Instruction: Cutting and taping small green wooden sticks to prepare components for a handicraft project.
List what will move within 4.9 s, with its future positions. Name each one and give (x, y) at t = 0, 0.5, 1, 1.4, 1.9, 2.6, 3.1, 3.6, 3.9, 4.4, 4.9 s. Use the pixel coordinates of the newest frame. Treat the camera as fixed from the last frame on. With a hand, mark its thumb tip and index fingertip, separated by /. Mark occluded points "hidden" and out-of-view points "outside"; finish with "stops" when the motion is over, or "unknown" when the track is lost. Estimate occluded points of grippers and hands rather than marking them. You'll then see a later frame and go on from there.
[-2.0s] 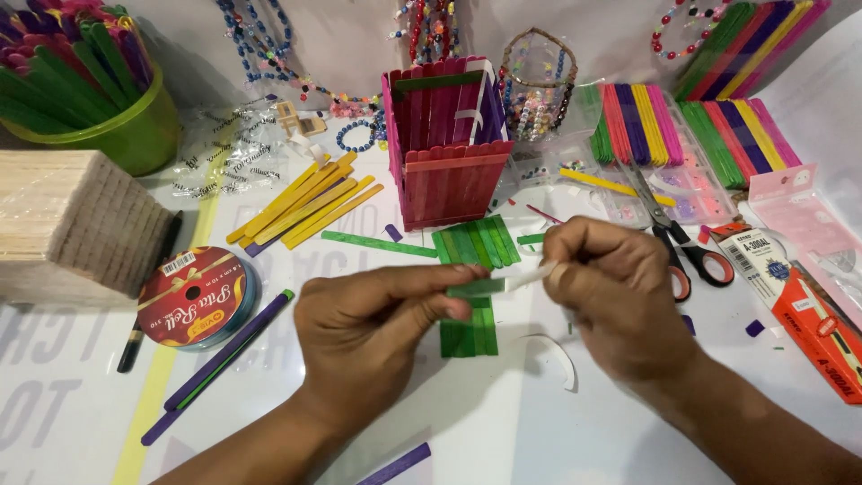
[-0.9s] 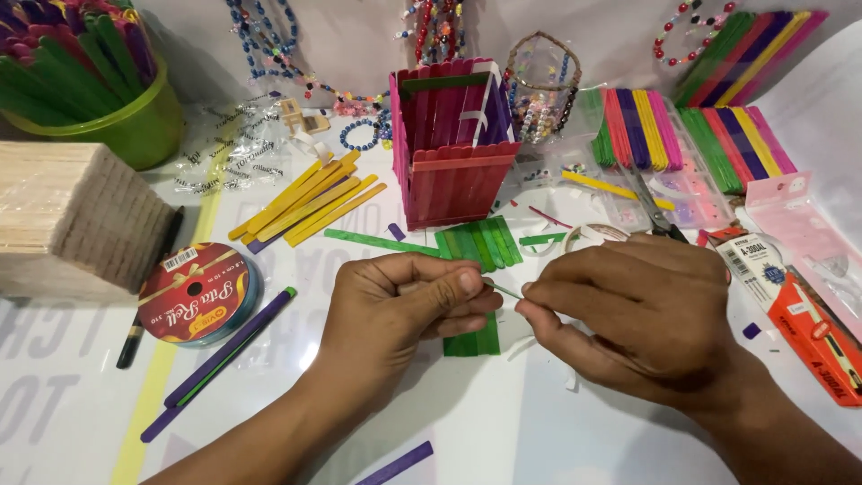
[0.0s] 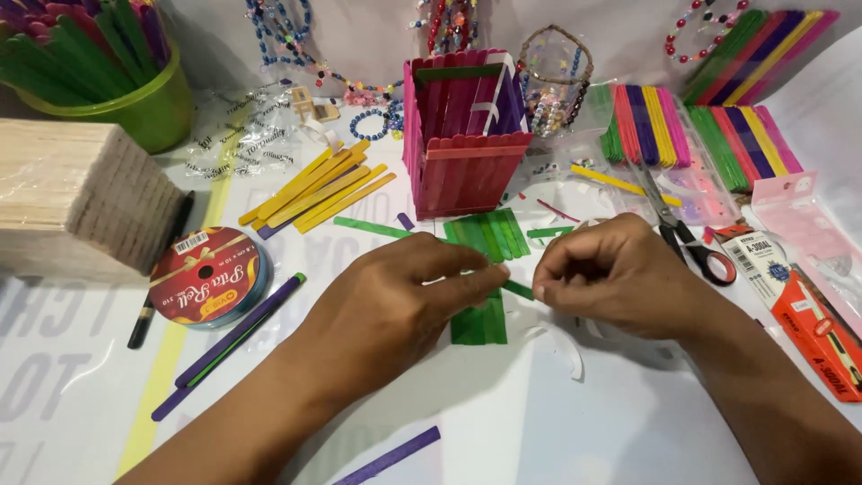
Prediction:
short green stick piece: (516, 288) (496, 313) (485, 333) (483, 342) (484, 338) (478, 344) stops
left hand: (442, 289)/(500, 273) (465, 307)/(475, 312) (448, 324)/(461, 336) (444, 311)/(460, 315) (450, 306)/(476, 311) (465, 327)/(462, 336) (452, 333)/(465, 333) (443, 318)/(465, 332) (443, 318)/(459, 333) (442, 317)/(460, 336) (438, 315)/(467, 329)
right hand: (542, 295)/(539, 301) (518, 311)/(520, 320) (519, 331)/(521, 344) (512, 334)/(517, 348) (512, 327)/(521, 342) (509, 335)/(514, 349) (510, 336)/(513, 347) (508, 330)/(517, 343) (509, 335)/(516, 350) (512, 340)/(516, 349) (506, 336)/(509, 347)

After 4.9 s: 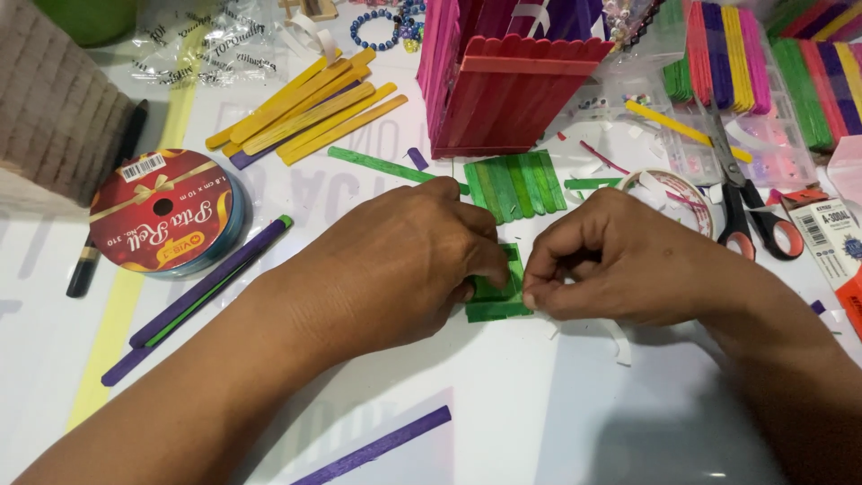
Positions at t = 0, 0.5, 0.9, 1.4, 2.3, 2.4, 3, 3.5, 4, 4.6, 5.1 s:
small green stick panel: (498, 286) (499, 289) (496, 290) (495, 292) (495, 294) (495, 294) (495, 294) (496, 291) (489, 293) (480, 291) (487, 290)
left hand: (454, 275)/(489, 293) (454, 266)/(524, 298) (467, 266)/(521, 292) (459, 264)/(511, 298) (453, 265)/(504, 306) (455, 262)/(495, 308) (457, 266)/(513, 306) (450, 266)/(525, 290) (467, 265)/(506, 295) (463, 274)/(483, 296) (475, 277)/(486, 284)
right hand: (532, 303)/(535, 316) (540, 304)/(546, 317) (538, 304)/(540, 319) (546, 314)/(540, 323) (543, 317)/(543, 325) (544, 316)/(542, 323) (531, 311)/(566, 309) (516, 303)/(536, 308) (505, 306)/(539, 308) (496, 308)/(495, 314) (501, 313)/(524, 323)

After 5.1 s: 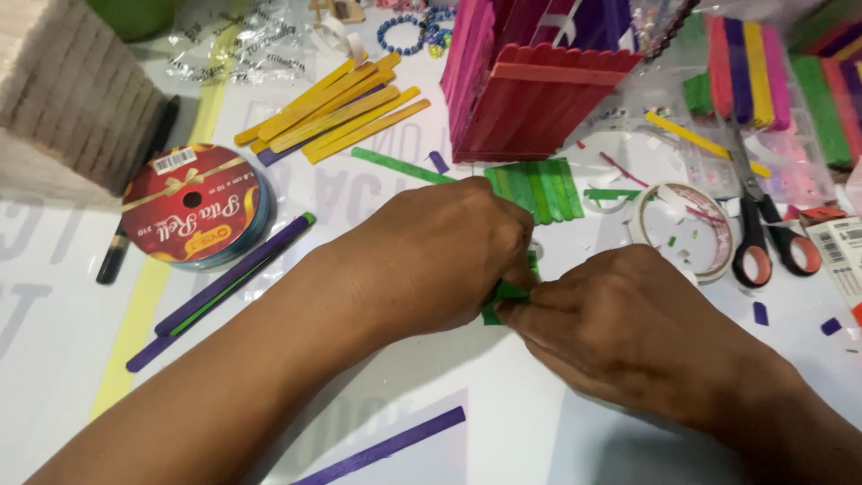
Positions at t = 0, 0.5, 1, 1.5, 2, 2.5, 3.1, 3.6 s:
short green stick piece: hidden (513, 309) (513, 309) (513, 309) (568, 230) (579, 224) (560, 236) (510, 206)
small green stick panel: (505, 294) (515, 294) (513, 294) (515, 294) (540, 240) (576, 249) (561, 262) (528, 236)
left hand: (493, 281)/(503, 288) (473, 259)/(534, 288) (474, 264)/(535, 296) (477, 295)/(551, 287) (562, 266)/(530, 234) (576, 247)/(567, 250) (565, 249)/(559, 241) (541, 218)/(529, 206)
right hand: (520, 317)/(542, 327) (591, 307)/(564, 301) (571, 308)/(606, 331) (660, 195)/(669, 176) (624, 236)/(592, 191) (602, 241)/(609, 235) (577, 266)/(586, 256) (798, 150)/(813, 134)

